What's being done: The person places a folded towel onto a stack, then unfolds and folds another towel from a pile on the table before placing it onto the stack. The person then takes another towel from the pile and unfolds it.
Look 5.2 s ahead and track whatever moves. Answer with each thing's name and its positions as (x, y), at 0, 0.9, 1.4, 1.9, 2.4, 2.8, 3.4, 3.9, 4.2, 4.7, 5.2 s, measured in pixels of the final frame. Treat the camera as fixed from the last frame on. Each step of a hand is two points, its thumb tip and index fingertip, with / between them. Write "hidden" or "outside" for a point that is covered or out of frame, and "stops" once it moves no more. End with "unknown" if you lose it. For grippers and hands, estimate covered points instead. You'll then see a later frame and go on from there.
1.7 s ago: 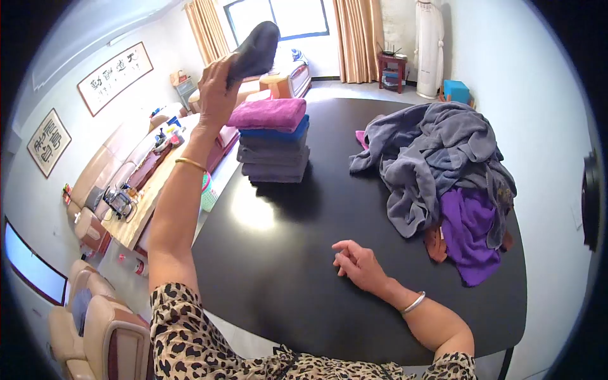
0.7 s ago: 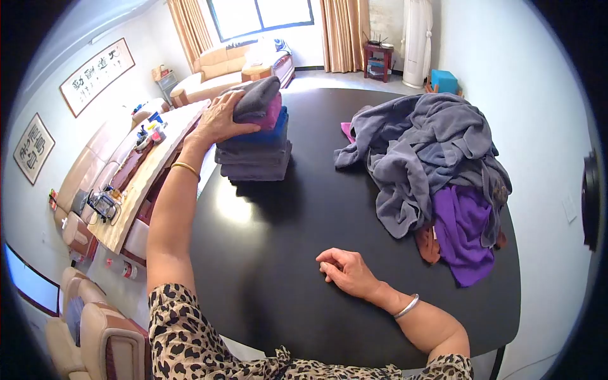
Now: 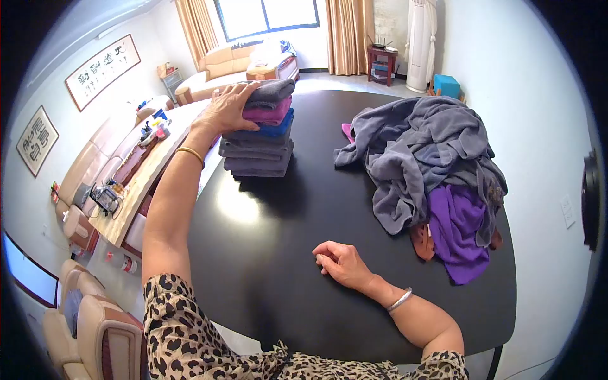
folded dark grey towel: (268, 93) (255, 93) (263, 87) (271, 81) (275, 75) stops
stack of folded towels: (258, 142) (257, 139) (263, 133) (270, 122) stops
grey towel: (397, 188) (397, 188) (397, 188) (397, 188) (397, 188) (397, 188) (404, 191) (359, 215) (341, 223) (330, 222) (329, 239)
left hand: (255, 128)/(260, 83) (245, 149)/(244, 162) (256, 137)/(258, 141) (266, 127)/(265, 129) (270, 122)/(269, 125) (271, 125)/(271, 131) (392, 169)/(386, 145) (304, 204)/(309, 188) (276, 221)/(279, 218) (287, 246)/(287, 226) (286, 255)/(290, 223)
right hand: (319, 256)/(316, 254) (318, 256)/(316, 254) (318, 257)/(316, 255) (317, 257)/(315, 255) (318, 256)/(316, 254) (320, 256)/(316, 255) (319, 257)/(316, 254) (315, 257)/(312, 255) (313, 259)/(314, 260) (325, 247)/(326, 233) (312, 282)/(310, 272)

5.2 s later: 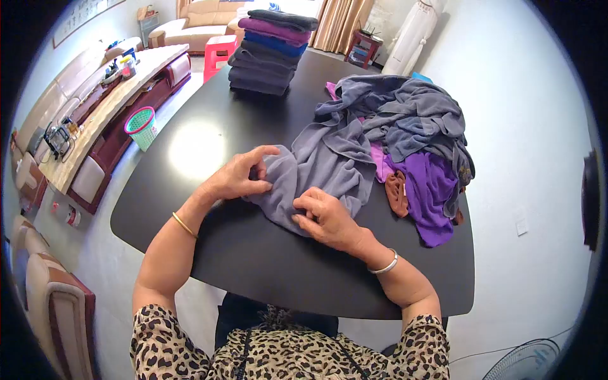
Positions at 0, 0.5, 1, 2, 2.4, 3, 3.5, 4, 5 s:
grey towel: (318, 176) (298, 214) (298, 210) (306, 196) (318, 194) (304, 187) (313, 182) (312, 178) (307, 214)
left hand: (268, 189)/(276, 155) (274, 190)/(273, 172) (252, 190)/(263, 182) (246, 140)/(247, 135) (293, 254)/(294, 242) (301, 208)/(291, 188) (294, 238)/(297, 229) (253, 159)/(244, 159) (303, 189)/(298, 179)
right hand: (297, 220)/(296, 209) (300, 203)/(299, 195) (335, 179)/(339, 168) (387, 156)/(381, 157) (381, 154)/(376, 155) (372, 156)/(368, 157) (370, 156)/(367, 156) (369, 155)/(365, 153) (310, 195)/(305, 189)

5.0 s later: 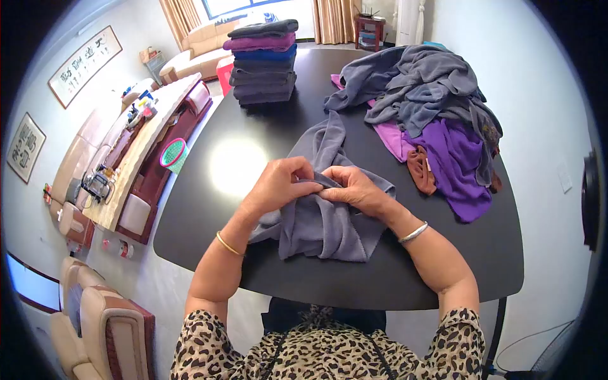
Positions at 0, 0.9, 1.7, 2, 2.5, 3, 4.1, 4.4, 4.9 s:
grey towel: (325, 209) (325, 204) (329, 200) (332, 181) (339, 213) (373, 238) (329, 189) (328, 198) (333, 194)
left hand: (314, 186)/(307, 178) (323, 174)/(322, 176) (318, 185)/(313, 175) (289, 168)/(297, 155) (271, 240)/(286, 230) (306, 229)/(324, 223) (270, 197)/(270, 187) (259, 198)/(263, 189) (285, 142)/(288, 140)
right hand: (321, 191)/(317, 186) (333, 164)/(325, 168) (340, 156)/(339, 156) (373, 129)/(372, 130) (468, 141)/(455, 138) (490, 289)/(475, 284) (373, 197)/(376, 193) (376, 220)/(377, 220) (390, 200)/(386, 201)

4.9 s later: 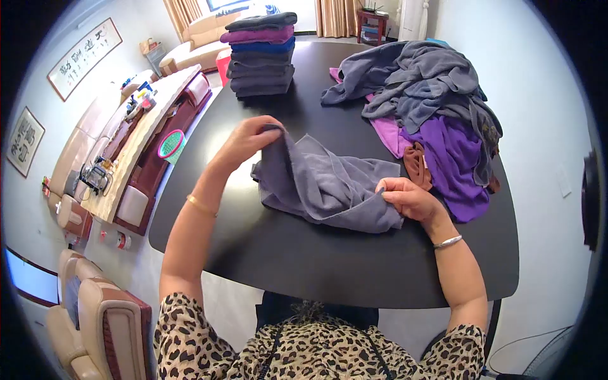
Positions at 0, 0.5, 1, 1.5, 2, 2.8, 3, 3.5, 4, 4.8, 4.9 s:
grey towel: (325, 188) (333, 188) (310, 170) (265, 129) (254, 129) (272, 152) (290, 205) (311, 218) (301, 204) (288, 210) (288, 211)
left hand: (278, 135)/(282, 132) (307, 155)/(304, 148) (220, 125)/(225, 120) (125, 64)/(132, 58) (110, 82)/(118, 71) (180, 193)/(180, 182) (209, 256)/(212, 249) (293, 179)/(284, 149) (271, 157)/(263, 134) (231, 274)/(228, 252) (229, 269)/(227, 254)
right hand: (383, 196)/(379, 196) (382, 193)/(377, 193) (409, 155)/(403, 151) (443, 40)/(438, 39) (464, 29)/(454, 30) (410, 173)/(405, 167) (388, 251)/(388, 244) (343, 177)/(350, 148) (338, 158)/(341, 133) (374, 275)/(374, 258) (378, 271)/(375, 258)

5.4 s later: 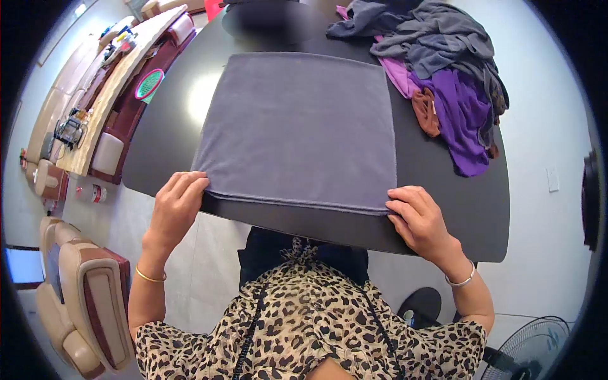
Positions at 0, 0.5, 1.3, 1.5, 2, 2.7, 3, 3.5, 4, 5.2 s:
grey towel: (301, 131) (289, 134) (294, 102) (300, 109) (304, 109) (297, 97) (297, 97) (297, 97) (293, 94) (316, 100)
left hand: (196, 189)/(203, 181) (176, 193)/(178, 183) (212, 58)/(218, 59) (229, 71)/(229, 74) (232, 69)/(229, 70) (279, 110)/(275, 75) unknown
right hand: (395, 218)/(394, 205) (412, 225)/(411, 217) (411, 81)/(405, 87) (387, 88)/(386, 95) (389, 91)/(389, 95) (341, 143)/(352, 94) (345, 137)/(357, 93) (346, 134)/(349, 103) (388, 98)/(386, 78) (335, 173)/(331, 151)

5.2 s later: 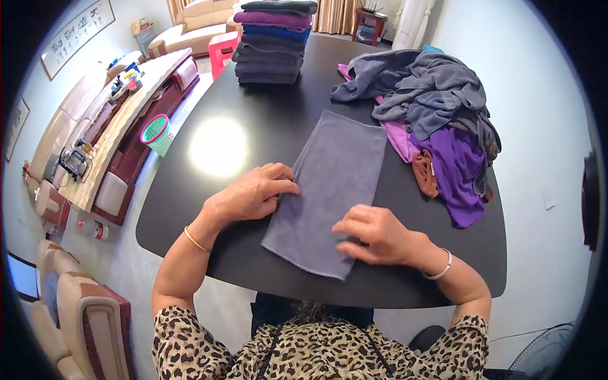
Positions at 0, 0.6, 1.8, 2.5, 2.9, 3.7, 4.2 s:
grey towel: (331, 190) (325, 198) (338, 186) (341, 194) (345, 186) (343, 182) (342, 176)
left hand: (273, 197)/(296, 192) (275, 201)/(295, 190) (296, 228)/(318, 204) (285, 224)/(307, 219) (302, 213)/(303, 209) (302, 185)/(304, 168) (302, 174)/(297, 150)
right hand: (344, 244)/(341, 226) (356, 267)/(344, 255) (368, 222)/(362, 220) (368, 259)/(362, 251) (384, 212)/(376, 206) (383, 191)/(384, 174) (388, 183)/(396, 164)

